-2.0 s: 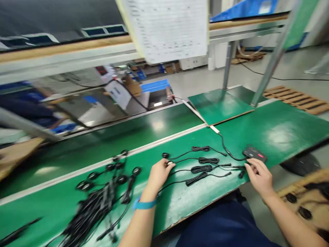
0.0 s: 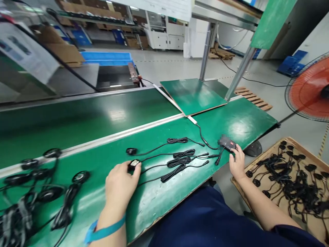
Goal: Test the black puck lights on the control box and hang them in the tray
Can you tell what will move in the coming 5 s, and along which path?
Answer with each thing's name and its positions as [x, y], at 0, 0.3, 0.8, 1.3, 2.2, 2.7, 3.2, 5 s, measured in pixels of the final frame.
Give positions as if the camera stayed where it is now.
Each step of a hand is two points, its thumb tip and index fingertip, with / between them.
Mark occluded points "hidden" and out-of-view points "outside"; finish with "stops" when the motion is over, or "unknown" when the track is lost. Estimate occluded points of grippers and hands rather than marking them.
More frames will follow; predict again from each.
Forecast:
small beige test piece: [135, 163] [134, 163] [137, 156] [137, 156] [137, 156] [137, 156] hidden [134, 159]
left hand: [139, 164]/[132, 163] [139, 164]/[132, 164] [141, 162]/[127, 158] [210, 160]/[209, 155] [215, 157]/[212, 160] [217, 160]/[213, 158] [140, 157]/[129, 164] [140, 160]/[135, 163]
right hand: [232, 156]/[231, 150] [232, 156]/[231, 150] [231, 156]/[231, 150] [230, 156]/[230, 149] [218, 157]/[214, 157] [216, 158]/[213, 157] [231, 158]/[232, 152] unknown

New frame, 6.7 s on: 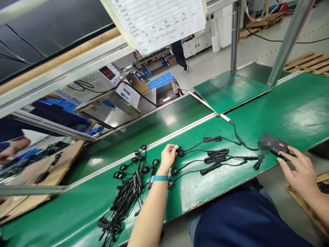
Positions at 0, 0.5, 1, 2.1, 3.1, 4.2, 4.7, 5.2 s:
black puck light with cable: [212, 139] [212, 139] [212, 139] [212, 139] [218, 143] [218, 147] stops
black puck light with cable: [217, 152] [217, 152] [208, 151] [215, 153] stops
small beige test piece: [176, 147] [178, 149] [181, 147] [181, 147] [181, 147] hidden [183, 145] [183, 145]
left hand: [177, 146]/[176, 148] [179, 147]/[177, 149] [228, 153]/[228, 149] [242, 148]/[241, 146] [252, 153]/[251, 153] [190, 144]/[182, 137] [186, 147]/[182, 145] [186, 147]/[182, 146]
right hand: [280, 159]/[281, 153] [257, 159]/[254, 156] [254, 158]/[251, 158] [256, 154]/[253, 155] [257, 153]/[252, 153] [278, 159]/[282, 152] [277, 160]/[278, 153] [277, 160]/[278, 152]

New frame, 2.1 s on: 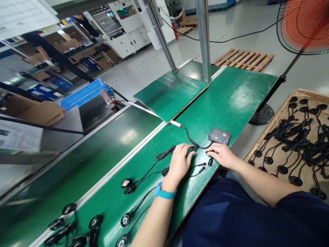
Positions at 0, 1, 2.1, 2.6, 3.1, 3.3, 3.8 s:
black puck light with cable: [166, 153] [173, 155] [173, 160] stops
small beige test piece: [125, 183] [125, 183] hidden [132, 175] stops
left hand: [194, 152]/[194, 150] [203, 153]/[204, 153] [141, 171]/[128, 166] [138, 175]/[133, 175] stops
right hand: [207, 153]/[206, 153] [207, 151]/[205, 152] [224, 149]/[225, 142] stops

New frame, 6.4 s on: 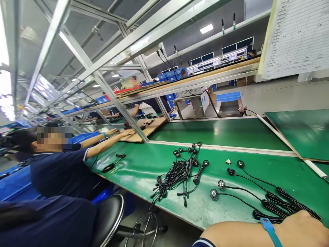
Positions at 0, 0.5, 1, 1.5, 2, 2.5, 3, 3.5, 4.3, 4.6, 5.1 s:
black puck light with cable: [289, 199] [289, 199] [289, 199] [289, 199] [268, 193] [270, 221] outside outside hidden hidden hidden
black puck light with cable: [280, 202] [280, 202] [280, 202] [280, 202] [266, 201] [266, 229] outside outside hidden hidden hidden
black puck light with cable: [275, 209] [275, 209] [275, 209] [275, 209] [264, 207] [259, 233] outside outside hidden hidden hidden
black puck light with cable: [263, 217] [263, 217] [263, 217] [263, 217] [258, 210] [256, 236] outside outside hidden hidden hidden

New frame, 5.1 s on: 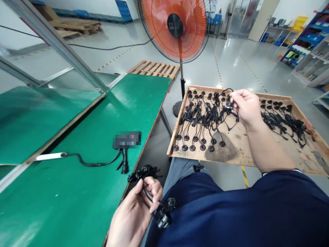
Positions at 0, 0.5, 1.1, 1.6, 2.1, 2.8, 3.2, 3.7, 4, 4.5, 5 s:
black puck light with cable: [218, 115] [216, 127] [214, 129] hidden hidden hidden hidden hidden hidden hidden hidden
black puck light with cable: [147, 176] [144, 181] [153, 181] [187, 161] [227, 116] [221, 124] hidden hidden hidden hidden hidden
black puck light with cable: [145, 177] [143, 182] [150, 180] [149, 181] [147, 182] [142, 186] [132, 196] [201, 131] [222, 117] [225, 129] [226, 128]
black puck light with cable: [145, 177] [144, 182] [151, 179] [149, 180] [147, 181] [151, 182] [145, 187] [165, 197] [168, 194] [173, 189] [164, 180]
left hand: [148, 180]/[151, 187] [150, 185]/[154, 173] [157, 182]/[160, 168] unknown
right hand: [231, 95]/[230, 99] [218, 144]/[219, 147] [169, 195]/[173, 194] [202, 135]/[203, 137] [240, 113]/[239, 116] [190, 166]/[189, 163] [162, 187]/[165, 187] [217, 103]/[219, 107] [231, 125]/[230, 128] [226, 144]/[226, 145] [168, 199]/[173, 195]

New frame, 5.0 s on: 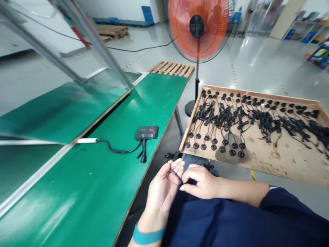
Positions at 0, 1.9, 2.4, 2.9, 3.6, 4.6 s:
black puck light with cable: [177, 172] [248, 129] hidden hidden hidden hidden
right hand: [180, 190]/[185, 187] [248, 139]/[250, 138] unknown

